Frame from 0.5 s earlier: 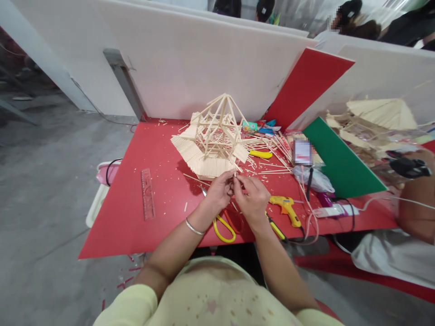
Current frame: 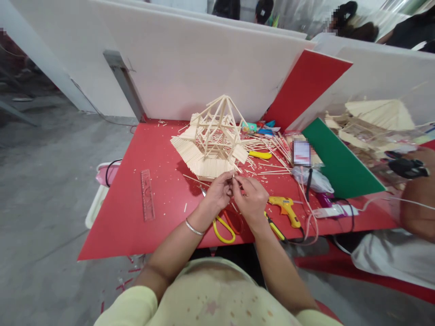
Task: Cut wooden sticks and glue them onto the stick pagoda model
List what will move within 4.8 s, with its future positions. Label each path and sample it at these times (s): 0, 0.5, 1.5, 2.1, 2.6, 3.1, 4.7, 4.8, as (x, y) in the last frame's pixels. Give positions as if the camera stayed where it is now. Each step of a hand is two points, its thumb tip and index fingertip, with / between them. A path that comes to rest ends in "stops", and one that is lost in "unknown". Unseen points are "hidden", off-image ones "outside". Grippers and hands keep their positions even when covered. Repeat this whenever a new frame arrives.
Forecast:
short wooden stick: (234, 175) (236, 186) (245, 200) (241, 203) (237, 204) stops
black and yellow snips: (273, 226) (273, 226) (257, 215) (248, 216) (242, 218) (250, 218) (240, 217) (240, 218)
left hand: (234, 173)/(234, 173) (239, 187)/(234, 190) (247, 203)/(243, 204) (242, 205)/(242, 209) (238, 208)/(238, 211) (239, 205)/(237, 209) stops
right hand: (236, 183)/(235, 177) (243, 202)/(238, 195) (258, 235)/(263, 212) (250, 236)/(254, 212) (242, 239)/(243, 221) (247, 238)/(248, 221) (244, 240)/(244, 219) (244, 239)/(244, 221)

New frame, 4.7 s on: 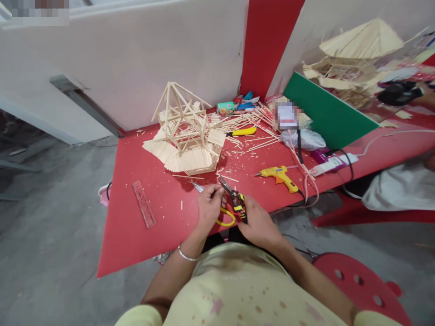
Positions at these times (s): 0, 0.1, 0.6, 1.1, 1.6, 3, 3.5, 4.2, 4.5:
short wooden stick: (222, 187) (222, 188) (211, 185) (183, 195) (184, 201) (188, 197) (205, 198) (192, 196) (185, 197)
black and yellow snips: (235, 199) (236, 200) (247, 189) stops
scissors with yellow and red handles: (224, 212) (224, 212) (224, 212) (205, 201) (197, 208) (201, 203) (207, 205) (204, 202) (209, 202)
left hand: (225, 188)/(225, 191) (225, 188)/(225, 190) (212, 188)/(213, 190) (182, 198)/(186, 199) (186, 200)/(188, 202) (186, 195)/(188, 199) (200, 191)/(201, 197) (192, 197)/(191, 197) (186, 199)/(184, 200)
right hand: (240, 220)/(237, 200) (241, 219)/(238, 201) (238, 201)/(241, 187) (217, 212)/(215, 191) (200, 217)/(202, 201) (208, 208)/(208, 200) (214, 205)/(211, 202) (218, 213)/(210, 199) (220, 208)/(217, 190)

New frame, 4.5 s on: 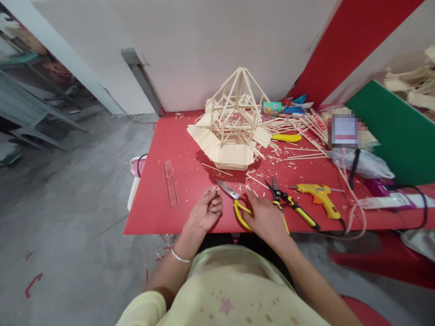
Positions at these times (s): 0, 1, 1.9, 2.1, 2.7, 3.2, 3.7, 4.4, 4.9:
short wooden stick: (217, 188) (213, 195) (211, 194) (211, 193) (249, 195) (264, 182) (258, 162) stops
scissors with yellow and red handles: (237, 201) (227, 208) (226, 208) (229, 206) (241, 208) stops
left hand: (218, 191)/(215, 192) (215, 193)/(211, 195) (212, 191)/(211, 195) (208, 188)/(211, 195) (250, 191)/(245, 197) (266, 183)/(262, 186) (250, 160)/(254, 164) (256, 156)/(253, 160) (256, 155)/(253, 160)
right hand: (246, 210)/(247, 191) (225, 216)/(227, 196) (221, 217)/(223, 201) (227, 211)/(228, 199) (254, 203)/(249, 196) (271, 192)/(268, 185) (262, 174)/(259, 169) (258, 167)/(255, 163) (259, 168)/(257, 163)

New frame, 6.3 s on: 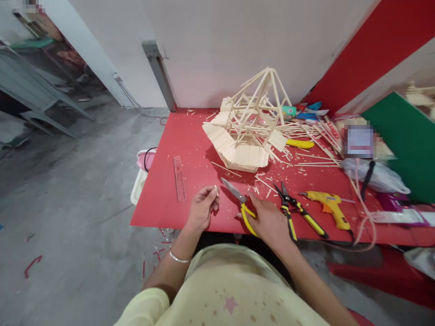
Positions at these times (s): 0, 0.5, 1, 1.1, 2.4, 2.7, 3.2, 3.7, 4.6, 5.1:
short wooden stick: (216, 189) (213, 191) (219, 198) (221, 198) (217, 199) (212, 198) (213, 199) (214, 198) stops
scissors with yellow and red handles: (243, 204) (234, 208) (234, 206) (235, 206) (232, 212) (230, 211) (231, 213) (231, 211) (237, 214) (238, 212)
left hand: (217, 190)/(217, 191) (214, 191)/(212, 191) (220, 197)/(217, 194) (224, 199)/(220, 196) (218, 199)/(220, 201) (214, 199)/(217, 201) (215, 200)/(218, 202) (217, 198)/(219, 202) stops
right hand: (245, 211)/(250, 193) (231, 215)/(234, 196) (232, 212)/(235, 193) (234, 211)/(236, 192) (227, 220)/(226, 209) (226, 221)/(228, 203) (227, 220)/(229, 207) (227, 219)/(228, 204) (231, 220)/(232, 208) (232, 219)/(234, 202)

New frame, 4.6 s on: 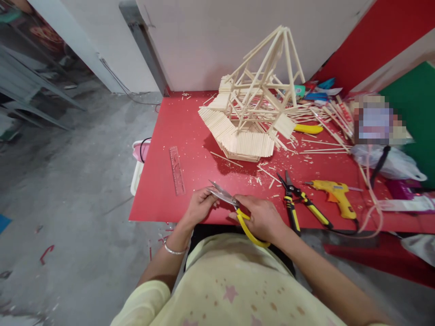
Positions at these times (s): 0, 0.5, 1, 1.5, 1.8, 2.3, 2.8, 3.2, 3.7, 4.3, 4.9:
short wooden stick: (215, 192) (215, 190) (215, 193) (218, 189) (218, 188) (220, 188) (219, 188) (219, 188) (222, 189) (227, 189) (250, 193)
scissors with yellow and red handles: (238, 208) (240, 206) (239, 208) (239, 204) (238, 205) (241, 204) (240, 205) (241, 206) (244, 204) (247, 207) (250, 205)
left hand: (220, 194)/(219, 198) (218, 192)/(220, 196) (220, 194)/(219, 202) (223, 191)/(221, 191) (224, 190)/(222, 190) (224, 188)/(225, 191) (223, 188)/(224, 192) (224, 189)/(224, 194) (226, 189)/(223, 196) (229, 189)/(228, 195) (249, 190)/(248, 194)
right hand: (232, 215)/(233, 201) (233, 213)/(234, 195) (233, 215)/(234, 200) (232, 211)/(235, 193) (233, 211)/(234, 195) (235, 211)/(236, 194) (236, 213)/(235, 195) (236, 210)/(237, 199) (239, 212)/(239, 193) (241, 212)/(243, 201) (257, 202)/(255, 195)

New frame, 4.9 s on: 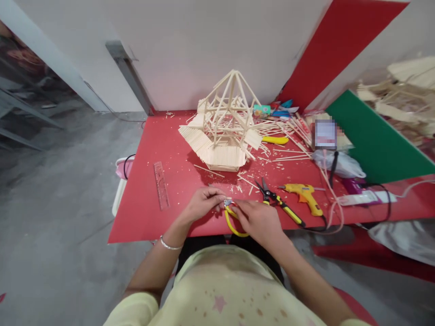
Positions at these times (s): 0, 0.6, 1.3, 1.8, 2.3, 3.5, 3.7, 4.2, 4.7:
short wooden stick: (228, 199) (251, 164) (247, 160) stops
yellow hot glue gun: (304, 194) (304, 194) (304, 194) (304, 194) (304, 194) (319, 148) (295, 138) (272, 134) (271, 135)
left hand: (226, 197)/(227, 201) (239, 162)/(248, 171) (248, 157)/(244, 162) (247, 157)/(244, 161) (248, 156)/(245, 160) (248, 162)/(246, 162) stops
right hand: (235, 208)/(234, 201) (255, 174)/(252, 168) (250, 167)/(250, 161) (249, 167)/(248, 160) (249, 170)/(249, 162) (296, 165)/(315, 161) (286, 151)/(306, 141) (281, 144)/(284, 128) (280, 145)/(283, 128)

